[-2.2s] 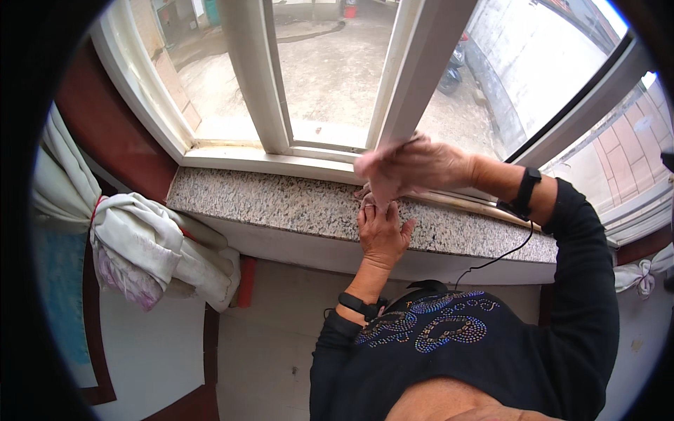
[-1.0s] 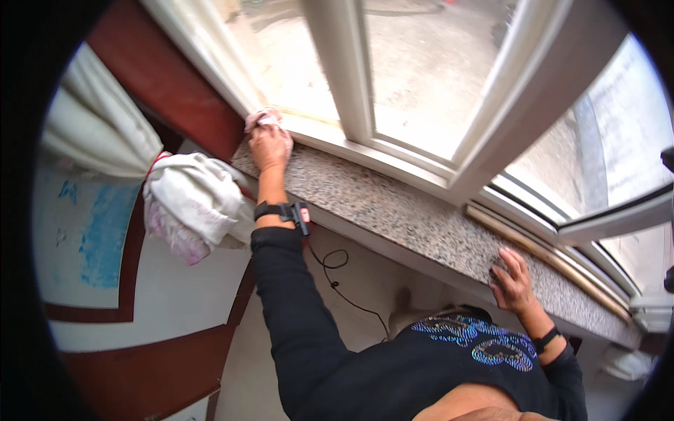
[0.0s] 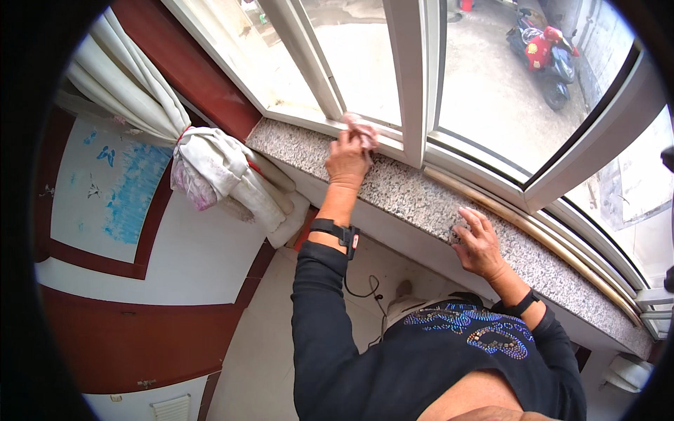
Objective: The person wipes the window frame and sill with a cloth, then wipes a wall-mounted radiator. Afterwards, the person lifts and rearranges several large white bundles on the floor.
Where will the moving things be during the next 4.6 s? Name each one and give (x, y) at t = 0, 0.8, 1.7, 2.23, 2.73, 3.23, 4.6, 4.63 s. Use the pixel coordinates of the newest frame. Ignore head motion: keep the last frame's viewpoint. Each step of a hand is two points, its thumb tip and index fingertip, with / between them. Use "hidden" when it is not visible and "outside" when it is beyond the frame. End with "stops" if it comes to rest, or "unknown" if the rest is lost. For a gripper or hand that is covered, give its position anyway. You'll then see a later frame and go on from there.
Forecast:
pink cleaning cloth: (360, 133) (394, 150) (393, 184) (572, 271) (585, 196) (630, 190) (542, 268) (533, 262)
left hand: (375, 147)/(369, 137) (393, 160)/(395, 141) (397, 182)/(400, 175) (510, 259)/(512, 232) (510, 243)/(502, 211) (499, 234)/(485, 200) (514, 249)/(503, 214) (509, 253)/(499, 218)
right hand: (459, 247)/(458, 230) (459, 244)/(458, 228) (457, 252)/(463, 233) (576, 274)/(581, 264) (579, 208)/(583, 189) (624, 205)/(637, 195) (543, 286)/(557, 263) (530, 278)/(544, 255)

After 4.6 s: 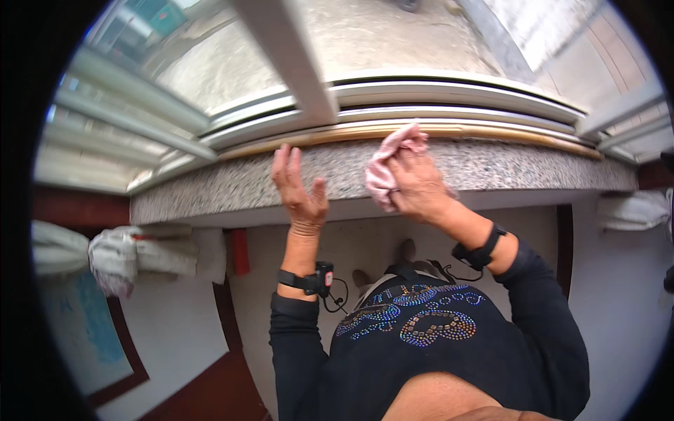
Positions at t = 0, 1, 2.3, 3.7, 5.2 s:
pink cleaning cloth: (388, 166) (200, 193) (149, 219) (530, 155) (622, 172)
left hand: (325, 179)/(299, 152) (281, 314)/(279, 311) (234, 303)/(232, 297) (433, 189)/(423, 169) (529, 165)/(507, 138)
right hand: (399, 185)/(396, 151) (218, 210)/(198, 185) (156, 236)/(153, 213) (526, 169)/(532, 154) (621, 175)/(623, 170)

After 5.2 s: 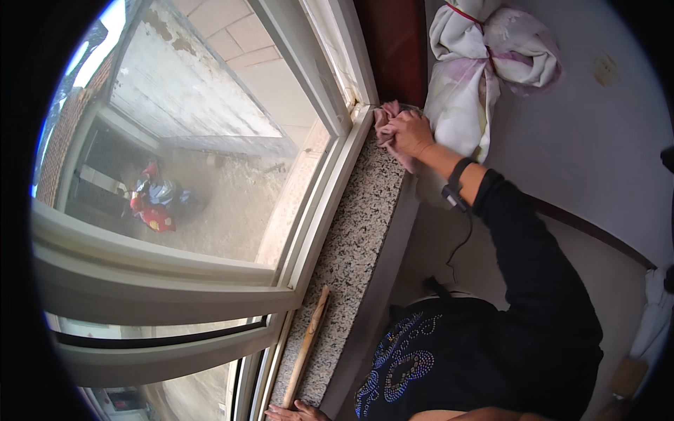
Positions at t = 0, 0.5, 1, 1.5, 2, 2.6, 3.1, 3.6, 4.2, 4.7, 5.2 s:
pink cleaning cloth: (390, 126) (398, 107) outside (424, 83) (422, 253) (371, 385) (332, 415) outside outside outside outside
left hand: (296, 399)/(272, 404) (297, 404)/(272, 410) (295, 399)/(272, 406) (295, 402)/(270, 408) (294, 390)/(264, 395) outside outside outside outside outside outside
right hand: (394, 133)/(388, 121) (413, 112)/(403, 104) outside (421, 88)/(419, 78) (425, 242)/(420, 240) (366, 389)/(368, 380) (331, 415)/(331, 410) outside outside outside outside

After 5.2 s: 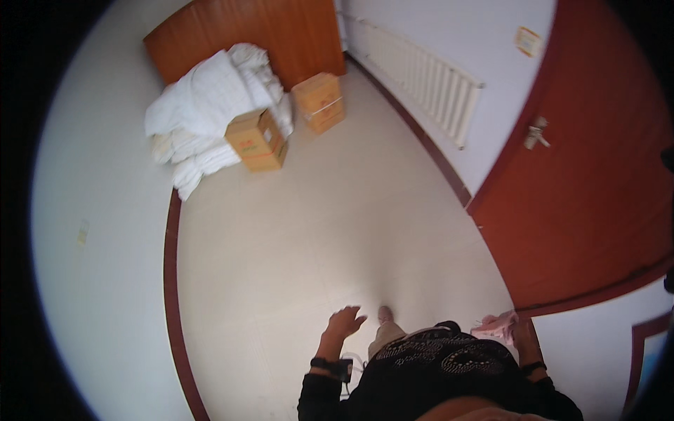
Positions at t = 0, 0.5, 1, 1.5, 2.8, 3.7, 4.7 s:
pink cleaning cloth: (497, 330) (470, 270) (440, 196) (449, 150) (455, 96) (427, 80) (455, 82)
left hand: (365, 317)/(357, 308) (341, 284)/(334, 276) (329, 239)/(321, 240) (333, 165)/(330, 165) (398, 87)/(402, 86) (429, 64)/(430, 67) (418, 83)/(421, 85)
right hand: (515, 316)/(508, 318) (481, 265)/(477, 261) (445, 193)/(447, 197) (458, 147)/(457, 149) (462, 92)/(456, 98) (438, 98)/(440, 99) (464, 82)/(465, 84)

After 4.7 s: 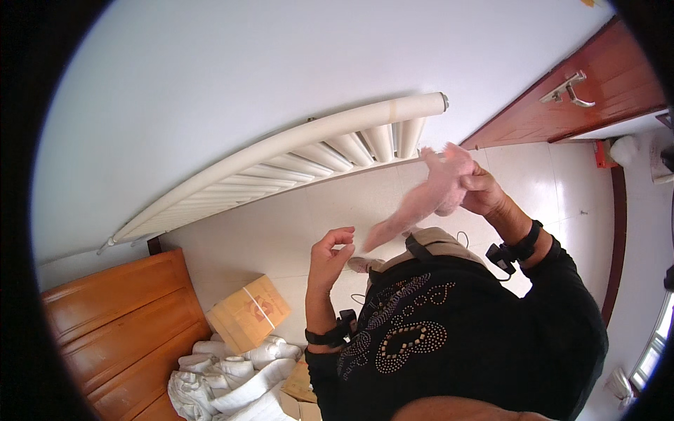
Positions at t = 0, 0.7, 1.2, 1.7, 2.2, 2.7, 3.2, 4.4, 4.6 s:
pink cleaning cloth: (434, 189) (422, 105) (292, 142) (249, 153) (248, 156) (186, 191) (177, 201) (141, 220) (136, 225)
left hand: (349, 246)/(351, 238) (312, 307)/(312, 300) (311, 311)/(309, 303) (314, 372)/(316, 371) (314, 359)/(315, 358) (268, 322)/(271, 320) (252, 321)/(256, 322) (205, 307)/(206, 307) (200, 305)/(201, 304)
right hand: (464, 178)/(435, 155) (409, 119)/(390, 108) (287, 148)/(267, 145) (243, 157)/(225, 155) (240, 154)/(220, 149) (183, 194)/(170, 193) (175, 201)/(164, 198) (137, 220)/(132, 218) (132, 227)/(128, 225)

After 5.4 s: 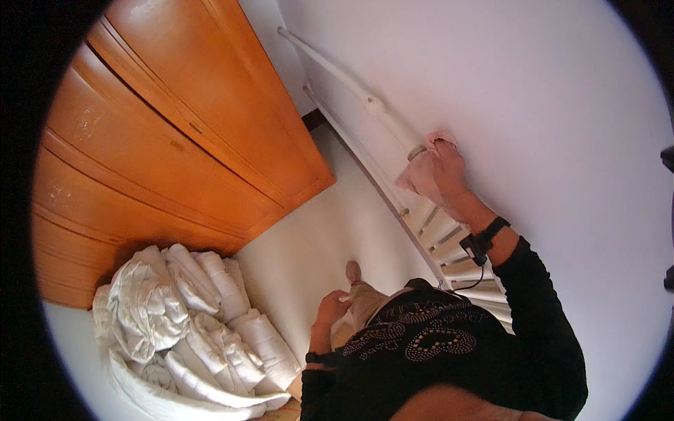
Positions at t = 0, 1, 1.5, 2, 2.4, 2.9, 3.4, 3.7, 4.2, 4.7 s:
pink cleaning cloth: (424, 171) (393, 128) (319, 110) (329, 89) (315, 80) (293, 50) (300, 70) (313, 84) (343, 114) (324, 160)
left hand: (351, 300)/(346, 294) (300, 231)/(299, 228) (305, 137)/(318, 144) (315, 93)/(323, 93) (308, 74)/(323, 70) (288, 43)/(288, 45) (302, 56)/(299, 61) (313, 66)/(311, 73) (347, 99)/(346, 102) (340, 135)/(343, 143)
right hand: (427, 152)/(431, 135) (397, 123)/(399, 119) (334, 102)/(331, 98) (321, 88)/(324, 86) (316, 85)/(316, 71) (406, 189)/(418, 191) (405, 216)/(417, 222) (406, 213)/(417, 209) (402, 224)/(409, 215) (391, 273)/(400, 271)

